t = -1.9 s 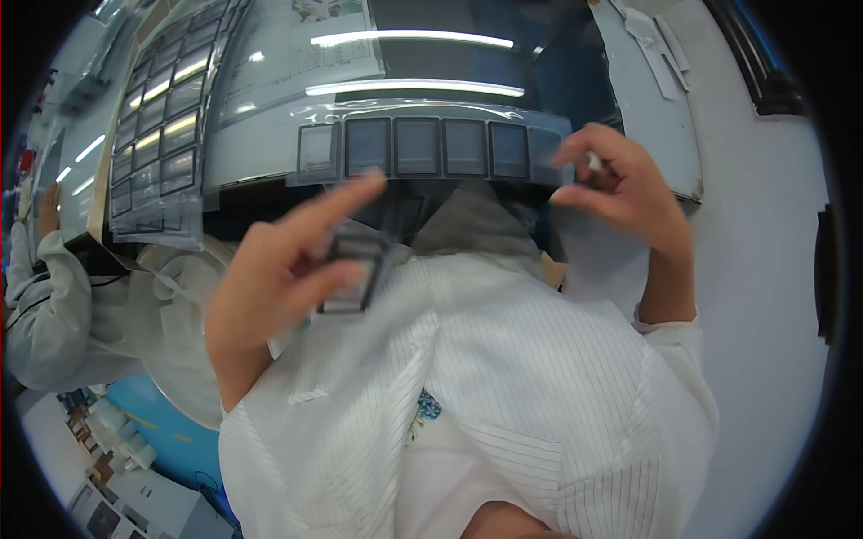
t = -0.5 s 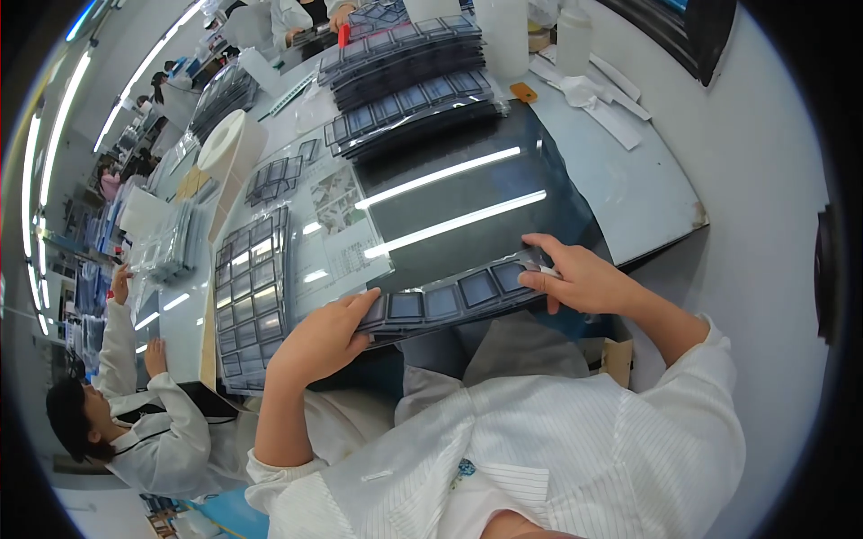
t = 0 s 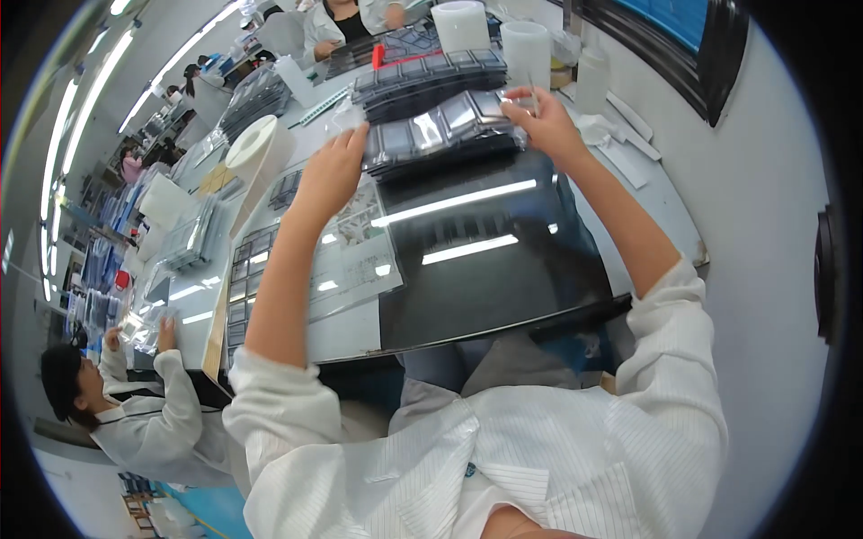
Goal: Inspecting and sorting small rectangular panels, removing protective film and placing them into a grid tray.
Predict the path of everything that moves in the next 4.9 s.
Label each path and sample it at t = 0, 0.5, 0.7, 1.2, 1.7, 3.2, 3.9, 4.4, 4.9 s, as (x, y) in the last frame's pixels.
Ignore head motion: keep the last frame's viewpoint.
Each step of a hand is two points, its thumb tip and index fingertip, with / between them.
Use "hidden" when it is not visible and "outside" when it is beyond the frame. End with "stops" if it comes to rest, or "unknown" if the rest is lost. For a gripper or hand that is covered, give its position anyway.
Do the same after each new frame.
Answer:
narrow strip of black-framed panels: (438, 128) (428, 131) (419, 124) (419, 124) (419, 124) (419, 124) hidden hidden hidden
clear sheet with grid of black-framed panels: (249, 283) (249, 283) (249, 283) (249, 283) (249, 283) (398, 355) (481, 322) (506, 317) (504, 317)
slim metal craft knife: (519, 101) (504, 126) (497, 136) (515, 192) (524, 193) (547, 185) stops
left hand: (356, 159)/(361, 126) (420, 172)/(391, 135) (407, 182)/(388, 148) (240, 283)/(238, 281) (222, 373)/(222, 380) (219, 341)/(289, 311) (394, 335)/(411, 352) (412, 351)/(411, 371) (414, 342)/(435, 359)
right hand: (505, 107)/(507, 101) (489, 135)/(490, 124) (486, 145)/(484, 130) (511, 197)/(512, 185) (531, 193)/(522, 173) (462, 211)/(417, 274) (572, 247)/(571, 261) (590, 240)/(589, 259) (589, 237)/(590, 259)

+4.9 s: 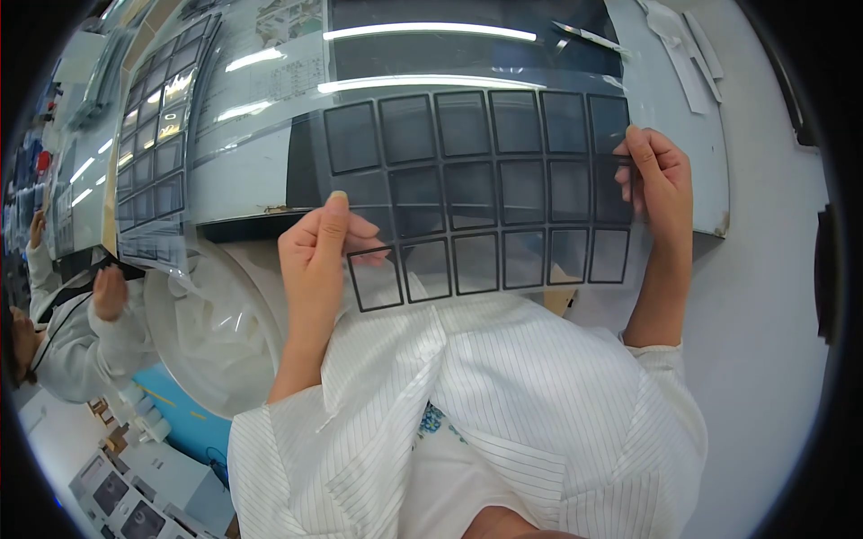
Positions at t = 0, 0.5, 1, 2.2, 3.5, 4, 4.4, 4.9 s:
clear sheet with grid of black-framed panels: (491, 194) (490, 195) (512, 192) (526, 200) (507, 204) (477, 204) (451, 179) (455, 191)
left hand: (336, 200)/(366, 226) (327, 174)/(360, 195) (349, 195)/(383, 236) (390, 217)/(409, 244) (356, 207)/(378, 241) (345, 211)/(365, 245) (304, 216)/(338, 242) (326, 207)/(339, 228)
right hand: (633, 128)/(621, 155) (635, 131)/(623, 156) (665, 161)/(657, 165) (678, 161)/(674, 180) (664, 161)/(658, 199) (653, 161)/(644, 198) (655, 127)/(632, 150) (626, 109)/(610, 137)

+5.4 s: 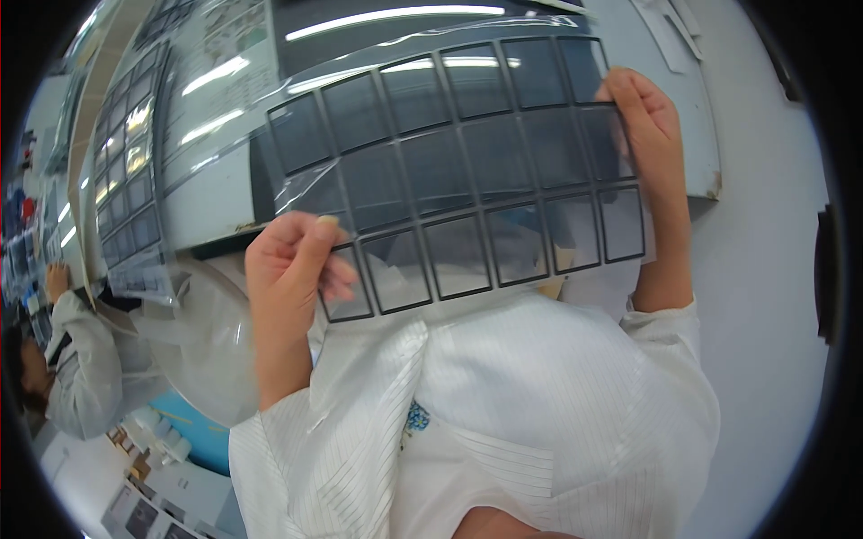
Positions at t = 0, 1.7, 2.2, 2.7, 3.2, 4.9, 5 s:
clear sheet with grid of black-framed panels: (465, 164) (463, 113) (445, 114) (465, 113) (448, 112) (451, 121) (452, 121)
left hand: (321, 219)/(331, 237) (352, 256)/(317, 197) (338, 252)/(307, 212) (346, 289)/(322, 229) (329, 225)/(320, 259) (391, 304)/(389, 273) (384, 273)/(380, 241)
right hand: (614, 73)/(598, 96) (594, 35)/(581, 58) (596, 39)/(580, 57) (593, 39)/(579, 59) (593, 38)/(579, 60) (583, 43)/(573, 71) (583, 43)/(573, 70)

